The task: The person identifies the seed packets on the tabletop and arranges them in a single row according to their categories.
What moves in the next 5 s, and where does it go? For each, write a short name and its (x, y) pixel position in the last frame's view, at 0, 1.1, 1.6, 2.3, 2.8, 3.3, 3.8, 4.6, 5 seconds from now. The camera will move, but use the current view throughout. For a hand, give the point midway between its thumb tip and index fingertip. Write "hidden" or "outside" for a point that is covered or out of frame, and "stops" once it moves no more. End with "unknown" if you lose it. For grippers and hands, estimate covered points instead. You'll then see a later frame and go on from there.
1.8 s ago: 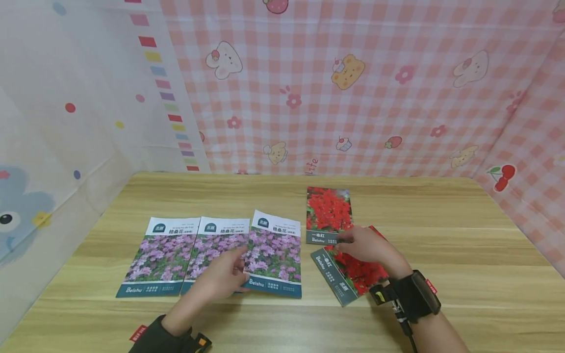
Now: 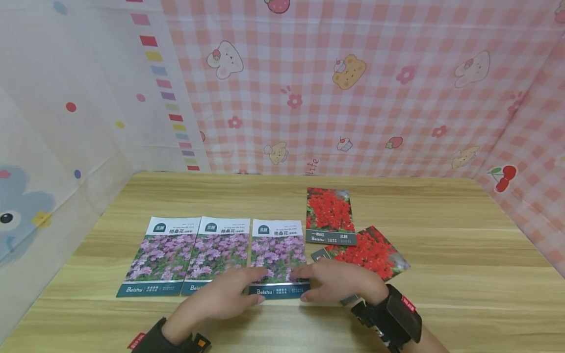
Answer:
red flower seed packet: (330, 215) (330, 215) (330, 215) (330, 215) (330, 215) (330, 215) (330, 215) (347, 212) (366, 213)
red flower seed packet: (363, 261) (363, 261) (363, 261) (363, 261) (363, 261) (363, 261) (362, 267) (378, 265) (394, 266)
left hand: (267, 279) (268, 296) (269, 297) (263, 269) (262, 268) (280, 273) (308, 276) (312, 283) (328, 298)
right hand: (293, 282) (292, 279) (291, 279) (300, 261) (321, 237) (333, 229) (327, 242) (346, 241) (365, 242)

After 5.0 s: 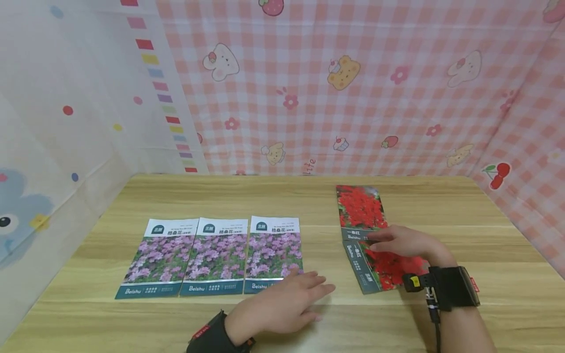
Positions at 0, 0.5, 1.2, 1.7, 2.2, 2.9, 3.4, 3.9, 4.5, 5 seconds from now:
red flower seed packet: (390, 264) (399, 267) stops
left hand: (326, 296) (346, 300) (346, 304) (340, 317) stops
right hand: (362, 240) (373, 240) (395, 227) (406, 239) (413, 252) (415, 251) unknown

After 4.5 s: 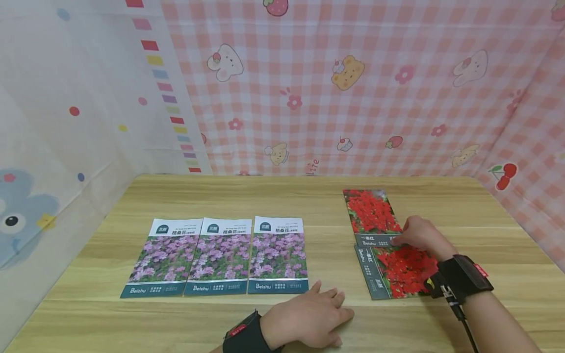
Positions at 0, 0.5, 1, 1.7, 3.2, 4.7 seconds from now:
red flower seed packet: (373, 217) (374, 217) (374, 213) (358, 221) (336, 251) (335, 252)
left hand: (345, 325) (344, 322) (334, 297) unknown
right hand: (392, 239) (396, 236) (396, 227) (383, 232) (360, 272) (386, 264)

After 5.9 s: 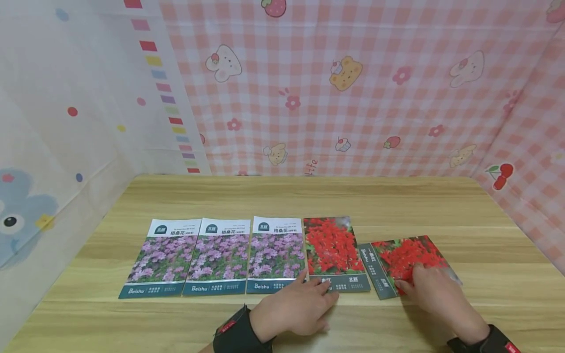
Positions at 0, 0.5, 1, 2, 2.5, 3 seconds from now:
red flower seed packet: (409, 266) (405, 261) (400, 256) (396, 254) (394, 252) (389, 252)
right hand: (399, 281) (400, 265) (399, 260) (402, 263) (401, 259) (398, 259)

